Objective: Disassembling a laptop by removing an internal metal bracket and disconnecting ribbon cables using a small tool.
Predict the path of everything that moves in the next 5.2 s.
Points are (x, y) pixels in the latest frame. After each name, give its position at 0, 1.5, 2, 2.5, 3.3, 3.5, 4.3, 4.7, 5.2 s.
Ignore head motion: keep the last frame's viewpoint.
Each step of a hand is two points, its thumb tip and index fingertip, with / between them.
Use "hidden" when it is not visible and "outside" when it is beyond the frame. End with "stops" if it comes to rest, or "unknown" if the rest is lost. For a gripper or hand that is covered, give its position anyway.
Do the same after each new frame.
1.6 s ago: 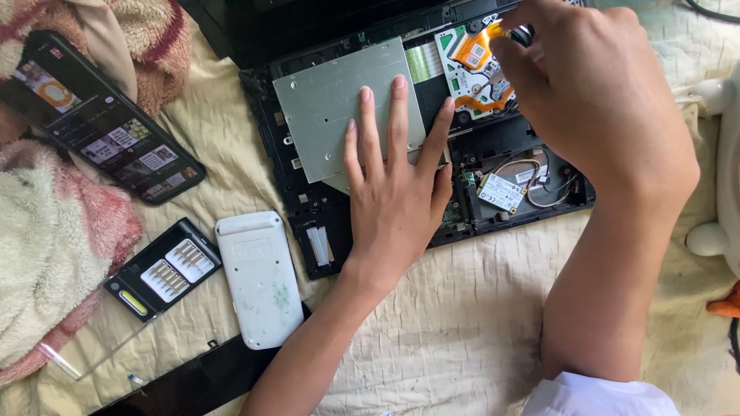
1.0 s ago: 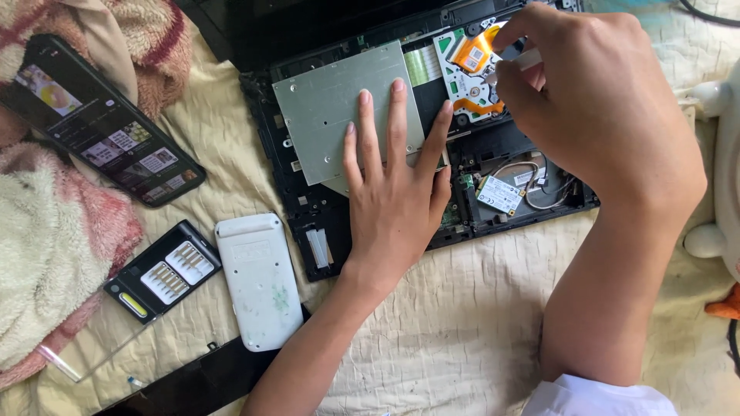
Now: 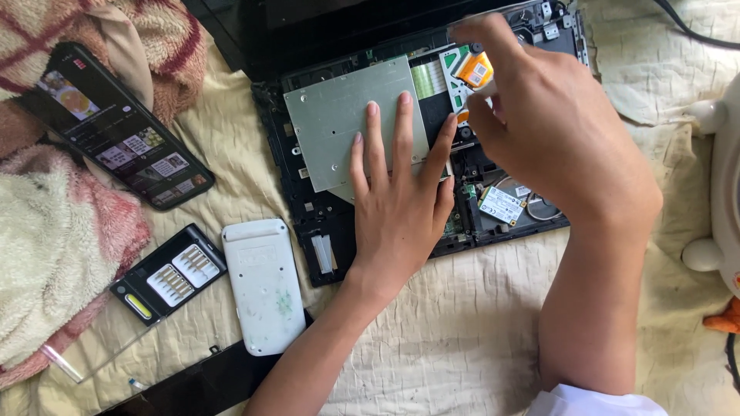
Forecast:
small white-handled precision screwdriver: (487, 90) (495, 91) (518, 45) (497, 45) (493, 43) (492, 43) (494, 47) (503, 43) (494, 48)
right hand: (487, 100)/(462, 36) (485, 101)/(467, 61) (486, 38)/(485, 43) (476, 33)/(478, 49) (469, 34)/(462, 24) (473, 44)/(460, 22) (458, 35)/(460, 34) (478, 35)/(477, 25) (467, 40)/(463, 27)

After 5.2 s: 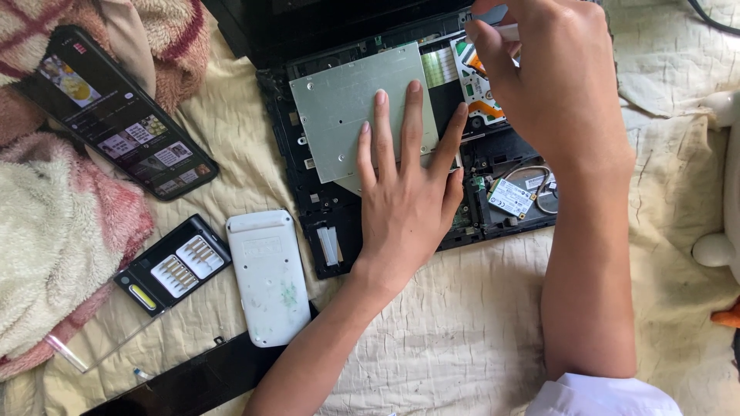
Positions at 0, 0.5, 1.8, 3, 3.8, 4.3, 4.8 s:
small white-handled precision screwdriver: (509, 32) (510, 35) (515, 31) (536, 25) (536, 17) (529, 15) (539, 18)
right hand: (480, 25)/(477, 11) (478, 22)/(478, 20) (481, 9)/(490, 21) (504, 14)/(508, 1) (509, 7)/outside (518, 19)/(540, 31) (503, 4)/(543, 19)

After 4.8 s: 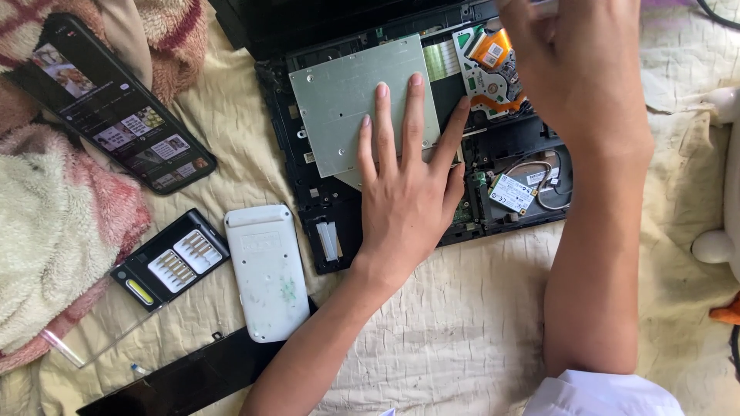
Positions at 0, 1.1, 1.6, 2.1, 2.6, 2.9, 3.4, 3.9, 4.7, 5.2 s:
small white-handled precision screwdriver: (543, 9) (542, 9) (546, 14) (538, 9) (540, 14) (569, 17) (584, 44) (584, 41) (571, 45) (559, 44)
right hand: outside/(548, 10) outside (516, 4)/outside (513, 11)/(530, 18) outside/(536, 22) (525, 3)/outside (541, 40)/(543, 16) (538, 37)/(543, 10) (522, 33)/(530, 21) (543, 59)/(522, 11)

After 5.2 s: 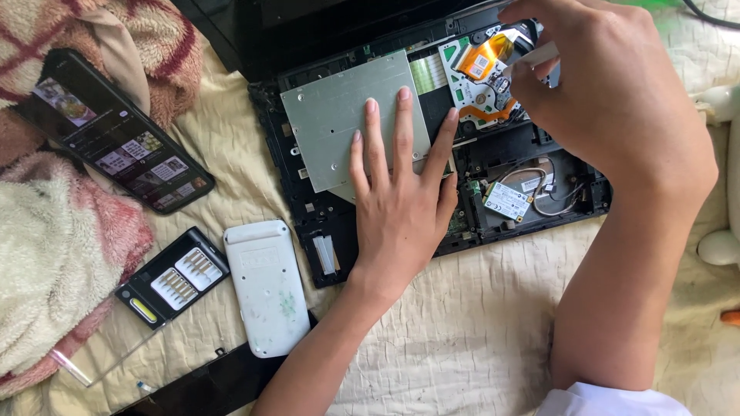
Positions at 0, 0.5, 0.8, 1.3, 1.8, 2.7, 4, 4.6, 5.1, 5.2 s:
small white-handled precision screwdriver: (540, 54) (540, 50) (553, 50) (554, 58) (551, 52) stops
right hand: (525, 70)/(502, 24) (524, 67)/(502, 28) (537, 47)/(524, 53) (526, 57)/(514, 36) (534, 62)/(519, 32) (536, 74)/(521, 42) (530, 73)/(507, 42) (524, 59)/(548, 56) (516, 58)/(513, 48) (514, 57)/(512, 44)

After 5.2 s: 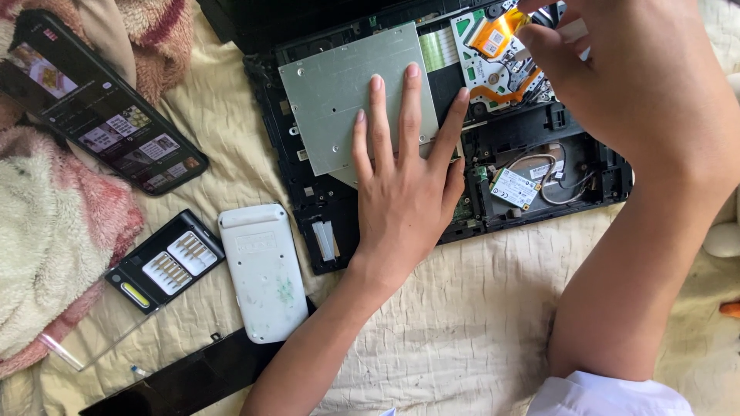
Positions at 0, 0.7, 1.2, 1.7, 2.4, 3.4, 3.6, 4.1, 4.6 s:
small white-handled precision screwdriver: (571, 31) (567, 33) (562, 33) (572, 33) (573, 36) (571, 35) (566, 35) (583, 22) (580, 30)
right hand: (533, 31)/(532, 17) (536, 34)/(533, 17) (544, 44)/(554, 54) (531, 17)/(547, 25) (541, 39)/(537, 26) (546, 40)/(557, 20) (549, 52)/(571, 38) (547, 13)/(556, 9) (547, 25)/(580, 37)

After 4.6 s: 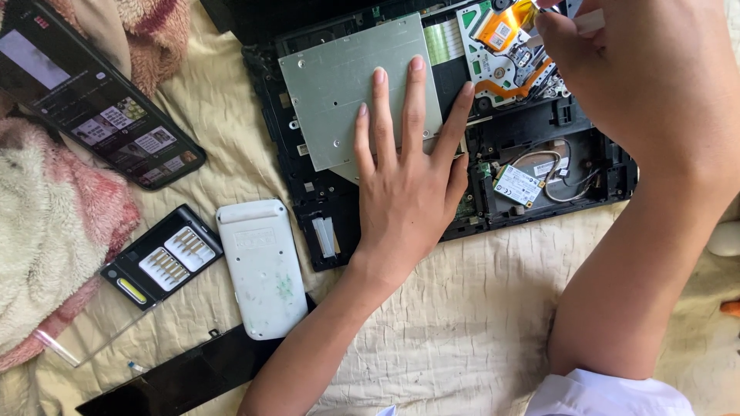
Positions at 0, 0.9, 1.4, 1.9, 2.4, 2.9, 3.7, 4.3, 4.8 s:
small white-handled precision screwdriver: (589, 22) (581, 17) (580, 22) (587, 21) (592, 21) (586, 13) (572, 16) (585, 15) (588, 20)
right hand: (555, 17)/(589, 29) (558, 31)/(586, 47) (563, 33)/(573, 18) (558, 32)/(562, 4) (549, 2)/(566, 6) (557, 11)/(593, 47) (557, 36)/(572, 38) (534, 9)/(580, 45) (553, 13)/(596, 33)

